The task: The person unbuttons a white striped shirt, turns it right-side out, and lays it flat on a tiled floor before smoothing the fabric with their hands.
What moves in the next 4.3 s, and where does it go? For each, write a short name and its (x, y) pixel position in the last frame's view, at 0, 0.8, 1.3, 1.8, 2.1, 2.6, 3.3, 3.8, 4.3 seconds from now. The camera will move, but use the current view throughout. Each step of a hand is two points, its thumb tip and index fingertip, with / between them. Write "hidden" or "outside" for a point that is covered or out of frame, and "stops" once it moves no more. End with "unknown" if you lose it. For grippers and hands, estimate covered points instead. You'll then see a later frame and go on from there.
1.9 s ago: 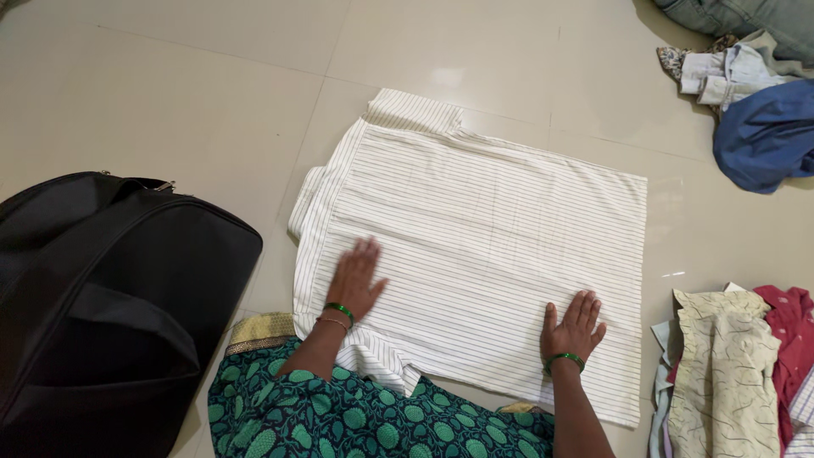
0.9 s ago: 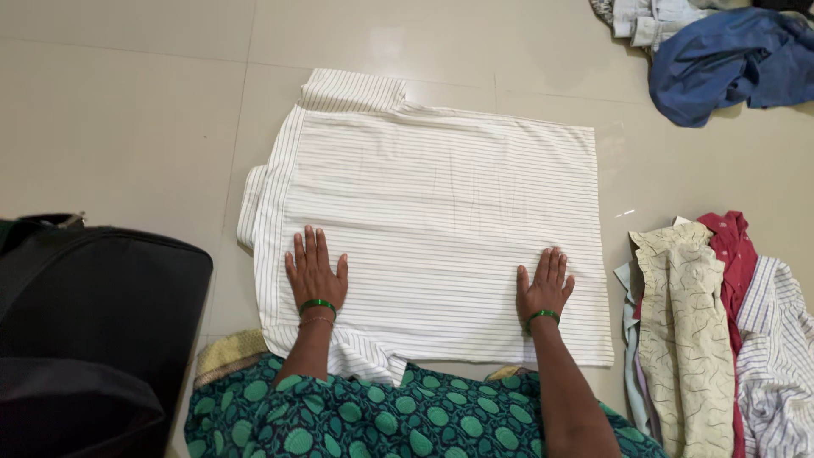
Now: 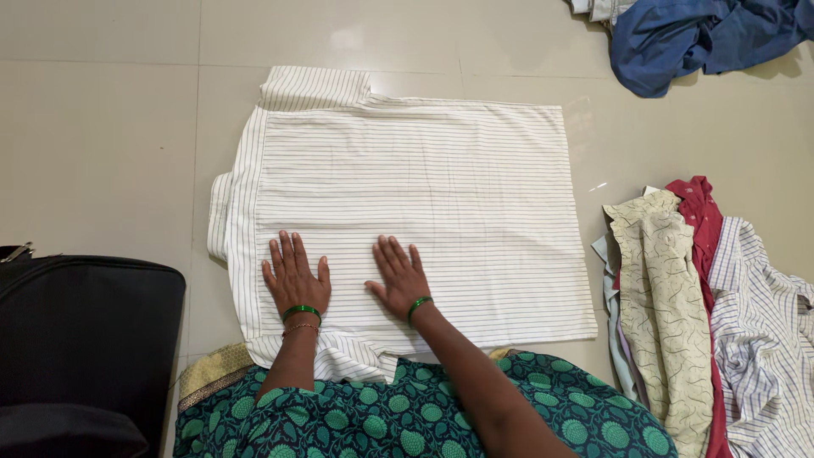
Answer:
right hand: (366, 281)/(375, 244) (468, 253)/(487, 225) (545, 246)/(571, 232) (396, 227)/(412, 195) (369, 245)/(376, 211) (449, 223)/(466, 194) (513, 217)/(532, 194) (515, 208)/(540, 189) (466, 218)/(480, 195)

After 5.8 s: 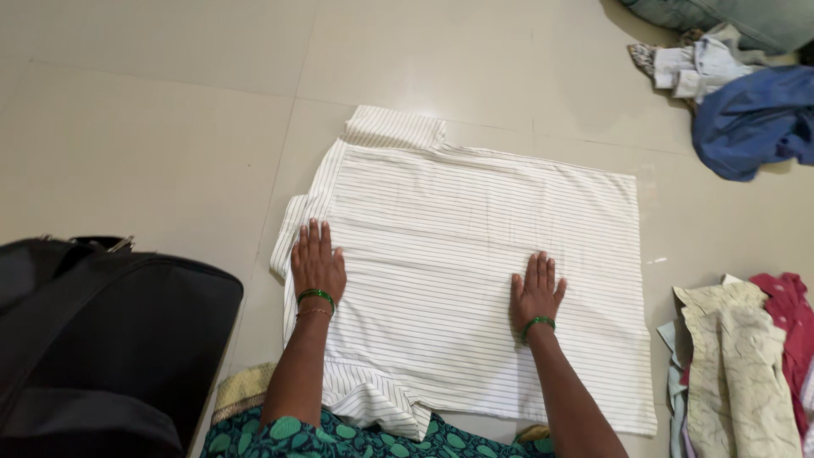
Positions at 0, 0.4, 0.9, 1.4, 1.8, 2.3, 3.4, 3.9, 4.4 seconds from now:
white striped shirt: (468, 280) (459, 273) (449, 272) (451, 270) (450, 271) (454, 268) (466, 273) stops
right hand: (516, 276)/(536, 256) (361, 259)/(377, 227) (411, 258)/(429, 227) (460, 254)/(480, 226) (495, 252)/(517, 227) (532, 254)/(556, 232) (423, 238)/(440, 207) (502, 227)/(520, 201) (569, 235)/(593, 217)

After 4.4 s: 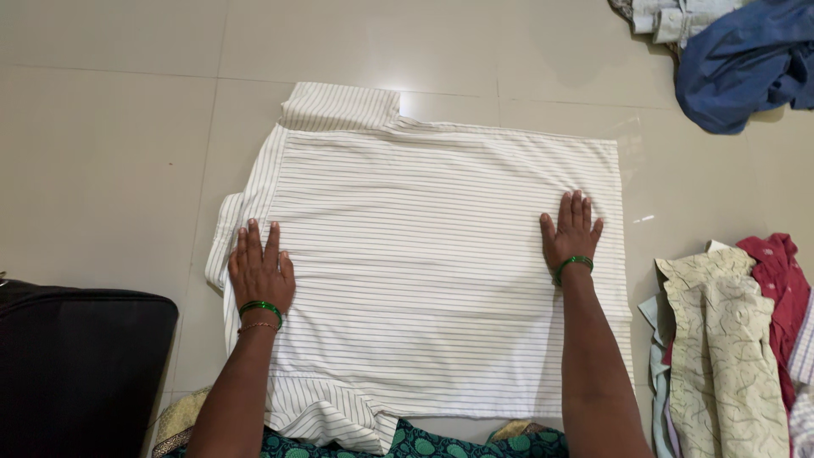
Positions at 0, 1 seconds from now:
left hand: (284, 253)/(273, 223) (353, 198)/(340, 168)

